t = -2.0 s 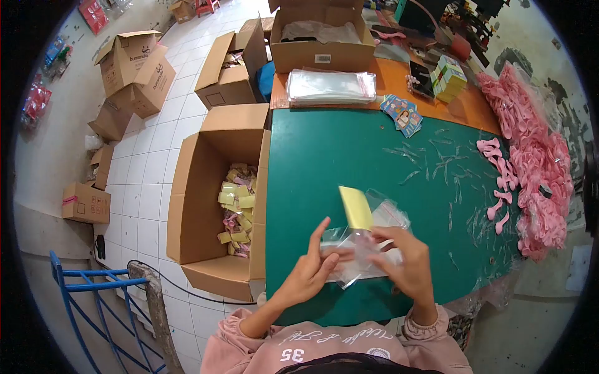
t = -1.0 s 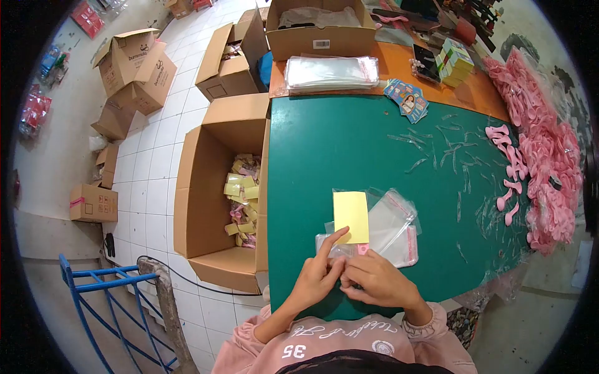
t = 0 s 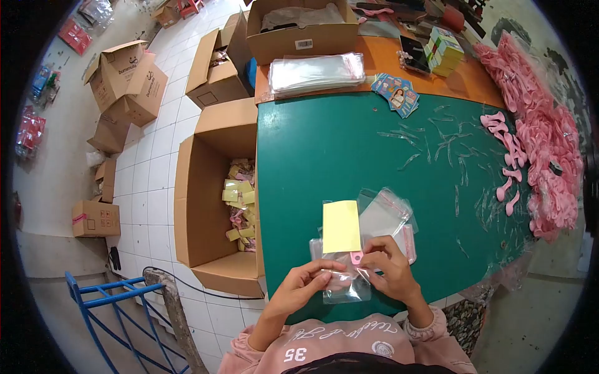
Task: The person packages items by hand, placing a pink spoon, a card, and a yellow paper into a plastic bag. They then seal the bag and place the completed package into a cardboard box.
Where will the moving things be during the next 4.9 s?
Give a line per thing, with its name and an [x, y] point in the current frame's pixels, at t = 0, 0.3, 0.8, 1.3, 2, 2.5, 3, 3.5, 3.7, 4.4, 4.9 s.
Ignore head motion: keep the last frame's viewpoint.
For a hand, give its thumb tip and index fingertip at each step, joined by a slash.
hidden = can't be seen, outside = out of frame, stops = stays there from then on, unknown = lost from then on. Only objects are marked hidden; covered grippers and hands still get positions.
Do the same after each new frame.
pink plastic spoon: [505, 187] [505, 187] [505, 187] [505, 187] [503, 184] [489, 146] [469, 128] [458, 118] [445, 113] [449, 139] [408, 178]
left hand: [328, 272]/[339, 265] [333, 280]/[331, 272] [335, 276]/[328, 267] [333, 277]/[330, 255] [208, 244]/[203, 232] [350, 212]/[355, 189] [458, 148]/[446, 140] [441, 133]/[431, 124] [428, 128]/[420, 117] [363, 212]/[361, 181] [361, 216]/[353, 203]
right hand: [359, 271]/[361, 263] [363, 276]/[366, 266] [367, 260]/[370, 256] [365, 263]/[365, 246] [504, 176]/[507, 175] [492, 136]/[486, 134] [472, 132]/[466, 123] [486, 129]/[480, 110] [485, 129]/[484, 116] [463, 141]/[461, 133] [412, 162]/[415, 156]

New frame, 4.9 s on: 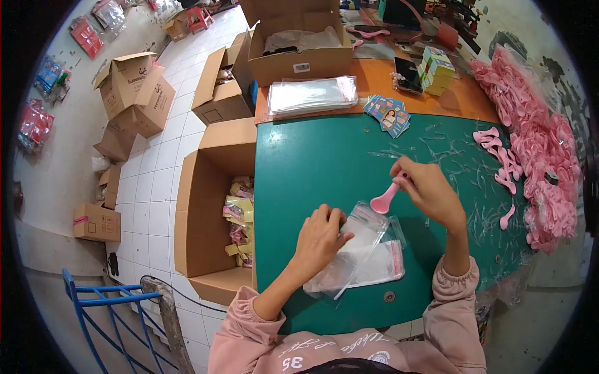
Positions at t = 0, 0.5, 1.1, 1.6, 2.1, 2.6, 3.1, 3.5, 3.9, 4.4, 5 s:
pink plastic spoon: [390, 194] [381, 215] [367, 199] [363, 192] [335, 216] [306, 230] [287, 231] hidden hidden hidden [319, 271]
clear plastic bag: [351, 245] [353, 246] [355, 252] [349, 248] [342, 245] [330, 226] [327, 225] [341, 233] [349, 237] [351, 244] [346, 257]
picture card with yellow back: hidden hidden hidden hidden hidden [374, 105] [384, 123] [375, 208] [369, 224] [365, 232] [344, 246]
left hand: [349, 231]/[341, 218] [349, 232]/[345, 219] [352, 234]/[352, 219] [349, 225]/[346, 214] [342, 212]/[347, 198] [319, 203]/[338, 205] [312, 203]/[329, 202] [330, 219]/[341, 222] [332, 220]/[340, 226] [335, 225]/[343, 224] [326, 255]/[311, 199]
right hand: [396, 179]/[398, 173] [399, 206]/[396, 200] [393, 178]/[401, 165] [395, 169]/[402, 159] [360, 197]/[373, 182] [379, 134]/[373, 138] [397, 123]/[399, 111] [403, 194]/[399, 179] [395, 212]/[387, 200] [391, 221]/[380, 208] [353, 247]/[361, 238]

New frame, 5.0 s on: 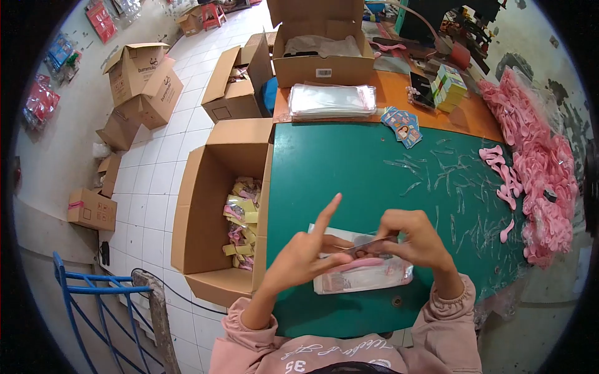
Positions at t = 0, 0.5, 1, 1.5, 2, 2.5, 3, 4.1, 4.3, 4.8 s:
pink plastic spoon: [360, 264] [363, 270] [360, 274] [357, 277] [353, 281] [356, 289] [352, 298] [243, 242] hidden hidden
clear plastic bag: [363, 258] [369, 270] [352, 248] [349, 258] [347, 266] [346, 273] [344, 273] [236, 223] hidden hidden
picture card with yellow back: [368, 246] [368, 260] [352, 233] [348, 246] [347, 250] [347, 257] [344, 268] [236, 220] hidden hidden
left hand: [348, 254]/[337, 198] [326, 263]/[318, 222] [323, 283]/[326, 255] [326, 285]/[325, 254] [329, 286]/[340, 276] [319, 295]/[327, 285] [332, 305]/[328, 298] [219, 258]/[204, 236] [224, 280]/[207, 258] [234, 269]/[221, 241]
right hand: [374, 248]/[382, 239] [388, 265]/[394, 263] [344, 293]/[348, 281] [335, 302]/[337, 297] [454, 234]/[457, 223] [357, 299]/[359, 289] [356, 295]/[361, 292] [500, 180]/[500, 174] [502, 164]/[498, 159] [504, 149]/[504, 151]

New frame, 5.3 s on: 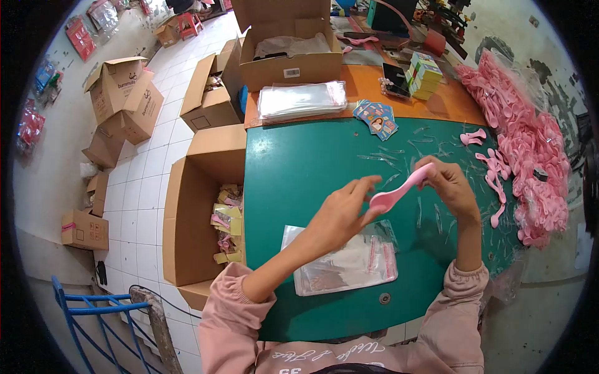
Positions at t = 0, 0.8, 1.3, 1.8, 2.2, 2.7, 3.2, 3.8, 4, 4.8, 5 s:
pink plastic spoon: [401, 191] [399, 206] [392, 217] [391, 217] [386, 214] [386, 215] [392, 213] [376, 227] [362, 240] [317, 235] [302, 241]
clear plastic bag: [344, 251] [341, 250] [341, 254] [337, 248] [340, 250] [340, 251] [342, 251] [344, 253] [343, 253] [315, 236] [299, 245]
left hand: [379, 211]/[380, 180] [352, 241]/[355, 221] [353, 239]/[354, 227] [347, 222]/[341, 216] [352, 229]/[349, 219] [353, 228]/[352, 216] [355, 228]/[355, 214] [359, 235]/[364, 218] [358, 228]/[367, 216] [298, 211]/[319, 202] [278, 207]/[302, 207]
right hand: [429, 169]/[415, 178] [412, 194]/[417, 181] [402, 199]/[408, 188] [406, 199]/[412, 191] [411, 208]/[418, 198] [410, 208]/[417, 198] [417, 207]/[426, 196] [396, 214]/[407, 206] [385, 216]/[397, 205] [384, 126]/[391, 116] [394, 122]/[397, 115]

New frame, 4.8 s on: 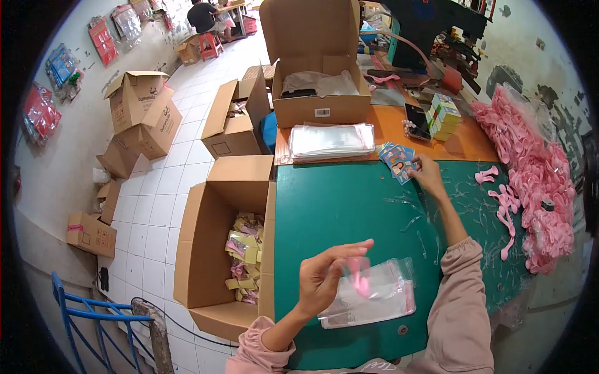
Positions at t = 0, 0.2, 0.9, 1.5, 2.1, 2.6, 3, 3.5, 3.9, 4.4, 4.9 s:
pink plastic spoon: [359, 279] [346, 284] [360, 293] [368, 299] [376, 312] [368, 290] [368, 292] [362, 301] [358, 307] [364, 318] [364, 327]
clear plastic bag: [357, 279] [343, 287] [381, 273] [378, 295] [383, 305] [357, 278] [357, 281] [351, 290] [347, 295] [350, 304] [348, 307]
picture card with yellow back: [402, 165] [405, 157] [412, 256] [391, 276] [381, 297] [356, 262] [356, 268] [350, 283] [346, 280] [348, 293] [347, 303]
left hand: [344, 257]/[361, 249] [328, 254]/[346, 253] [371, 255]/[377, 254] [376, 287]/[374, 244] [348, 314]/[352, 274] [335, 316]/[331, 290] [342, 324]/[331, 292] [343, 316]/[337, 283] [341, 316]/[349, 301] [335, 331]/[347, 326] [342, 342]/[339, 336]
right hand: [407, 169]/[413, 159] [416, 165]/[420, 158] [442, 255]/[434, 241] [391, 286]/[393, 277] [395, 301]/[402, 299] [363, 324]/[359, 311] [357, 327]/[358, 317] [347, 339]/[350, 335] [462, 228]/[461, 226] [363, 327]/[367, 321] [365, 331]/[369, 329]

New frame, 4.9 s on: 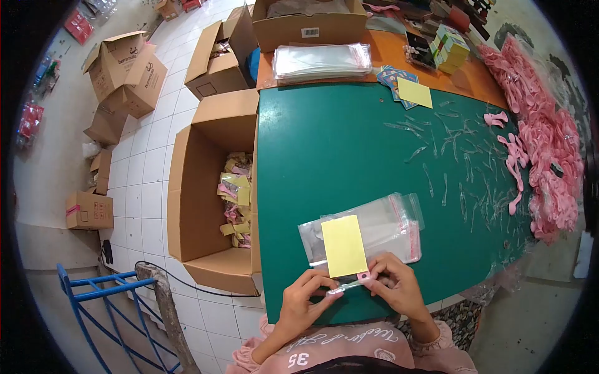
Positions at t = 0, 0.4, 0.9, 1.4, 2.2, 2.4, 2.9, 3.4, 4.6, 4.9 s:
pink plastic spoon: [363, 277] [359, 278] [361, 279] [297, 264] hidden hidden hidden hidden hidden hidden
clear plastic bag: [344, 252] [342, 251] [340, 254] [272, 233] hidden hidden hidden hidden hidden hidden
picture card with yellow back: [343, 246] [342, 246] [339, 250] [269, 229] hidden hidden hidden hidden hidden hidden
pink plastic spoon: [516, 202] [516, 202] [516, 202] [516, 202] [516, 176] [496, 153] [419, 185] [424, 184] [426, 185] [432, 187]
left hand: [337, 294]/[335, 287] [334, 287]/[327, 277] [333, 288]/[328, 282] [270, 272]/[250, 236] outside outside outside [374, 214]/[375, 196] [385, 226]/[384, 224] [381, 212]/[379, 202]
right hand: [365, 281]/[370, 279] [367, 273]/[374, 270] [368, 277]/[367, 254] [461, 224]/[460, 213] [523, 164]/[525, 168] [506, 145]/[505, 140] [433, 171]/[429, 162] [442, 162]/[439, 156] [446, 168]/[445, 163] [457, 170]/[458, 161]

